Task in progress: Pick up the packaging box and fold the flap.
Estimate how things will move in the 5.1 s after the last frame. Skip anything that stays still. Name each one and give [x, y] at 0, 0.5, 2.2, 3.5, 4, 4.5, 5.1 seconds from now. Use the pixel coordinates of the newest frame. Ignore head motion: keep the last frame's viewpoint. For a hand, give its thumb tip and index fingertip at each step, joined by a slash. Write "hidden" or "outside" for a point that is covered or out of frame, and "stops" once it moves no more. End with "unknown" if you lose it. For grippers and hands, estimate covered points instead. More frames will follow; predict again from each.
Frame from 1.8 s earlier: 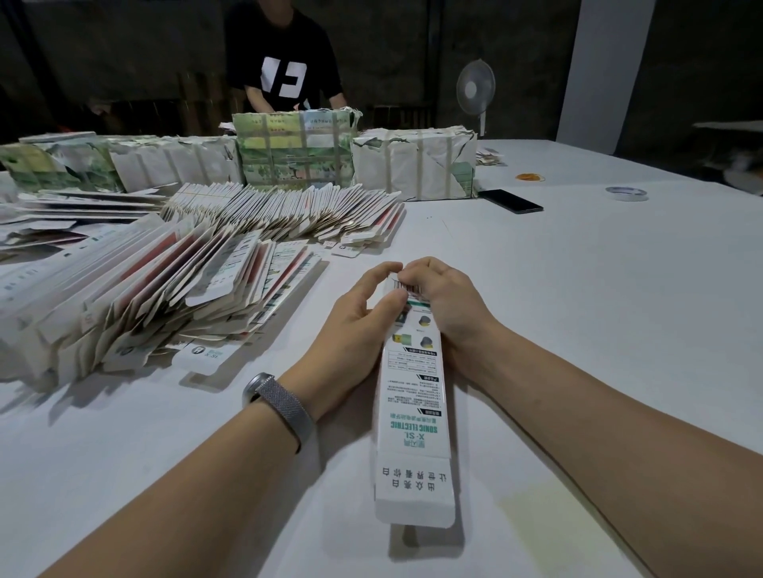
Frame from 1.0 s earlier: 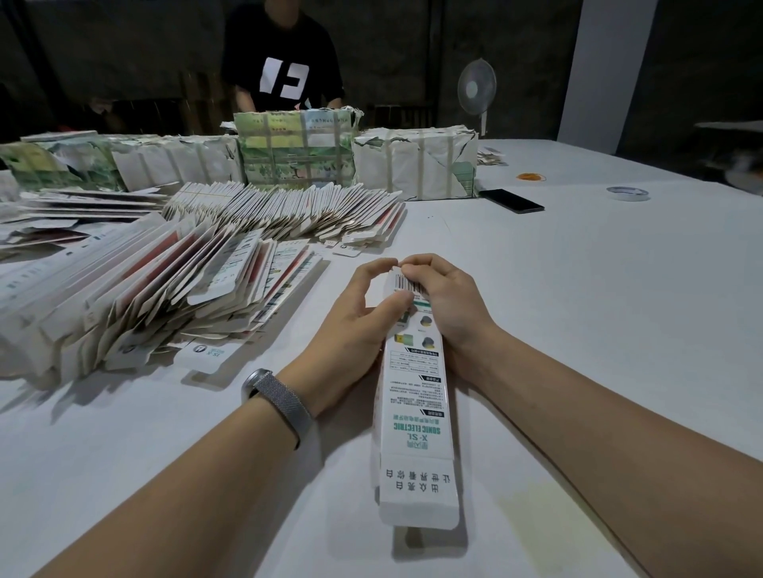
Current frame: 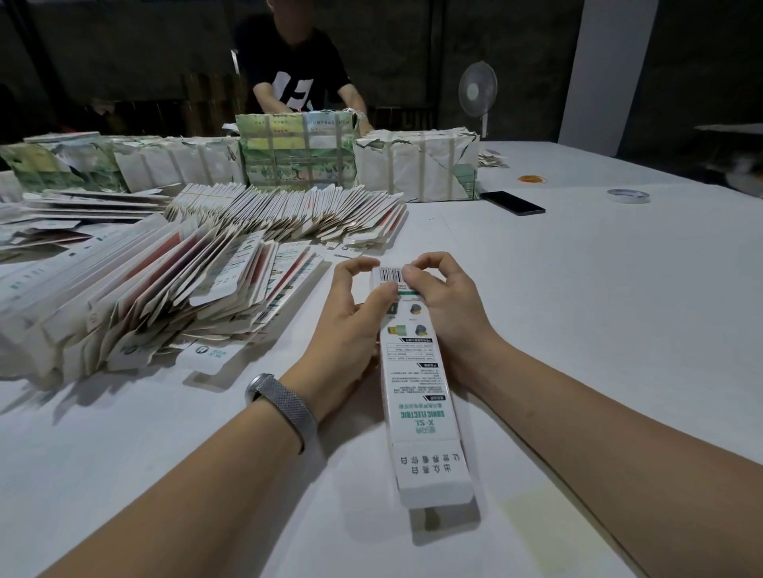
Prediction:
white and coral toothbrush box: [416, 375] [412, 373] outside hidden hidden hidden hidden
white and coral toothbrush box: [228, 271] [228, 271] hidden hidden [412, 240] [393, 294] [379, 288]
left hand: [390, 283]/[382, 268] [382, 266]/[372, 266] [396, 320]/[389, 321] [283, 285]/[319, 254] [351, 268]/[373, 245] [390, 282]/[370, 258] [352, 253]/[383, 259]
right hand: [400, 271]/[410, 273] [390, 268]/[402, 270] [754, 306]/[745, 287] [381, 312]/[369, 311] [420, 248]/[432, 235] [391, 284]/[405, 244] [385, 269]/[383, 240]

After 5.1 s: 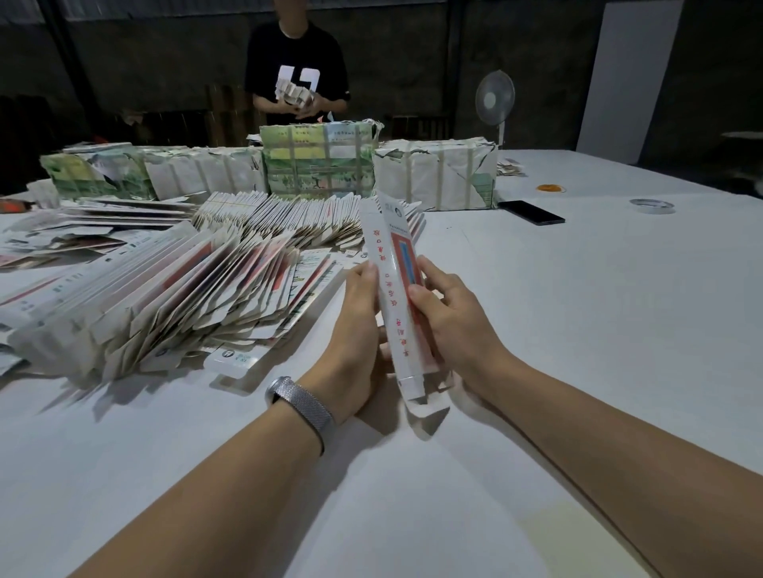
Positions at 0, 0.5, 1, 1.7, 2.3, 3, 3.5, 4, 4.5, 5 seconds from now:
white and coral toothbrush box: [402, 298] [417, 330] [423, 343] [417, 348] [414, 358] [419, 372] [419, 377] [422, 382] stops
left hand: [374, 263]/[404, 268] [425, 287]/[398, 268] [430, 300]/[415, 279] [392, 277]/[420, 282] [384, 259]/[392, 244] [395, 273]/[401, 268] [396, 278]/[391, 264] [404, 282]/[408, 278] stops
right hand: [407, 278]/[406, 250] [435, 266]/[399, 281] [420, 280]/[405, 267] [412, 275]/[407, 257] [412, 280]/[414, 237] [421, 284]/[427, 261] [422, 292]/[434, 259] [416, 292]/[415, 266] [413, 294]/[401, 278] [414, 294]/[406, 277]

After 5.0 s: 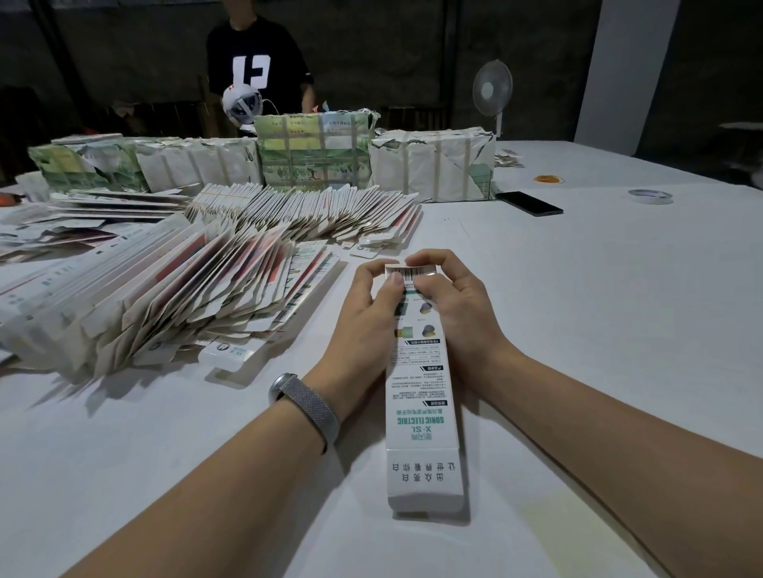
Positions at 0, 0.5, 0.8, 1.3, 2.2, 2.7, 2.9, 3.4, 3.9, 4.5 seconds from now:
white and coral toothbrush box: [420, 375] [420, 377] [417, 376] [420, 384] [422, 393] [422, 394] [422, 393] [418, 376] [416, 378] [418, 383]
left hand: [397, 273]/[404, 266] [403, 275]/[410, 266] [404, 276]/[408, 277] [408, 281]/[415, 283] [421, 288]/[420, 265] [422, 289]/[421, 272] [419, 285]/[417, 275] [399, 273]/[398, 263] [399, 276]/[397, 271] [395, 281]/[395, 274]
right hand: [412, 285]/[403, 267] [413, 284]/[412, 276] [413, 285]/[412, 278] [415, 279]/[417, 282] [415, 281]/[416, 287] [418, 281]/[412, 280] [423, 278]/[414, 284] [430, 265]/[425, 266] [426, 266]/[424, 275] [424, 270]/[424, 281]

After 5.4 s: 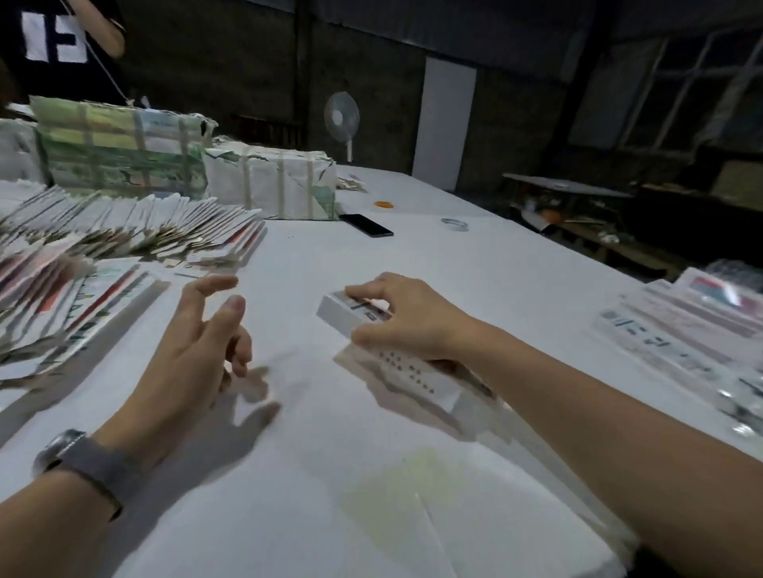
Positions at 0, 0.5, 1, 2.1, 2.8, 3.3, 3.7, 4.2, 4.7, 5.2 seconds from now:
white and coral toothbrush box: [391, 352] [724, 363] [696, 365] hidden hidden hidden hidden hidden hidden hidden
white and coral toothbrush box: hidden hidden hidden hidden [240, 255] [242, 304] [219, 329] [224, 326] [234, 329] [244, 344]
right hand: [352, 330]/[344, 285] [631, 342]/[622, 328] [486, 307]/[478, 306] [223, 337]/[207, 352] [234, 284]/[235, 287] [246, 298]/[268, 264] [233, 304]/[226, 273] [233, 291]/[235, 262] [246, 293]/[243, 247] [227, 277]/[204, 272]

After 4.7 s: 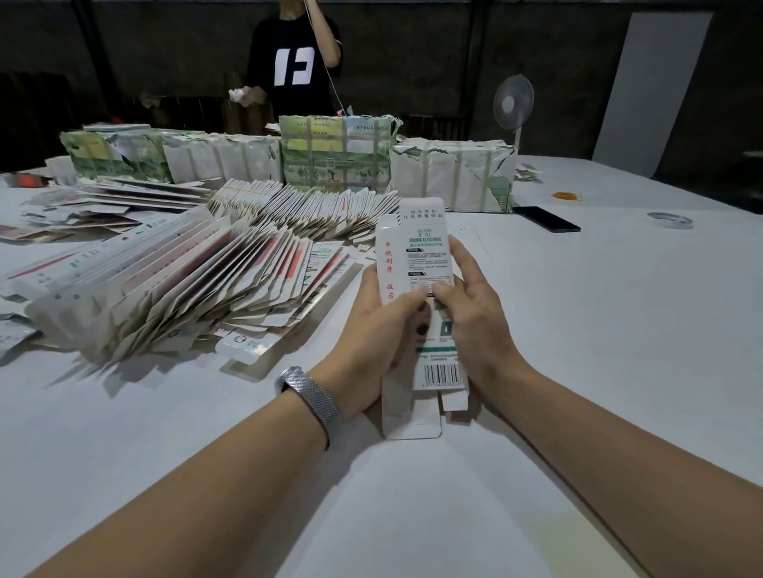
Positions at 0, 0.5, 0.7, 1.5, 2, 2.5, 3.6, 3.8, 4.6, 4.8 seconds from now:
white and coral toothbrush box: [421, 313] [432, 330] [433, 336] [425, 347] [420, 354] [424, 361] [421, 376] [424, 385] stops
left hand: [420, 284]/[418, 265] [439, 250]/[441, 252] [452, 261]/[432, 262] [405, 274]/[421, 272] [396, 264]/[402, 246] [396, 270]/[401, 255] [400, 286]/[406, 271] [413, 283]/[411, 282] [405, 283]/[407, 277] [413, 284]/[409, 279]
right hand: [435, 281]/[438, 235] [426, 263]/[401, 257] [438, 257]/[397, 270] [439, 279]/[430, 255] [440, 292]/[426, 252] [439, 292]/[420, 259] [430, 286]/[424, 280] [430, 292]/[425, 284] [423, 288]/[430, 260] [423, 289]/[424, 267]

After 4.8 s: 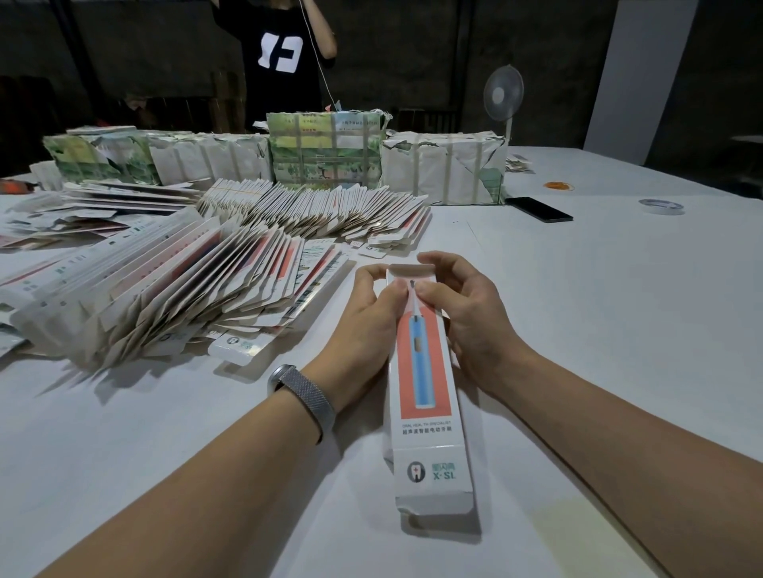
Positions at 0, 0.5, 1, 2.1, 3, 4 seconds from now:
white and coral toothbrush box: [423, 375] [426, 380] [426, 380] [430, 391] [419, 391] [423, 396]
left hand: [405, 279]/[401, 274] [407, 279]/[402, 278] [406, 277]/[404, 278] [412, 280]/[417, 284] [439, 308]/[430, 279] [445, 312]/[436, 273]
right hand: [416, 284]/[416, 261] [413, 286]/[406, 277] [411, 281]/[410, 274] [421, 282]/[421, 286] [432, 279]/[428, 287] [436, 278]/[434, 281]

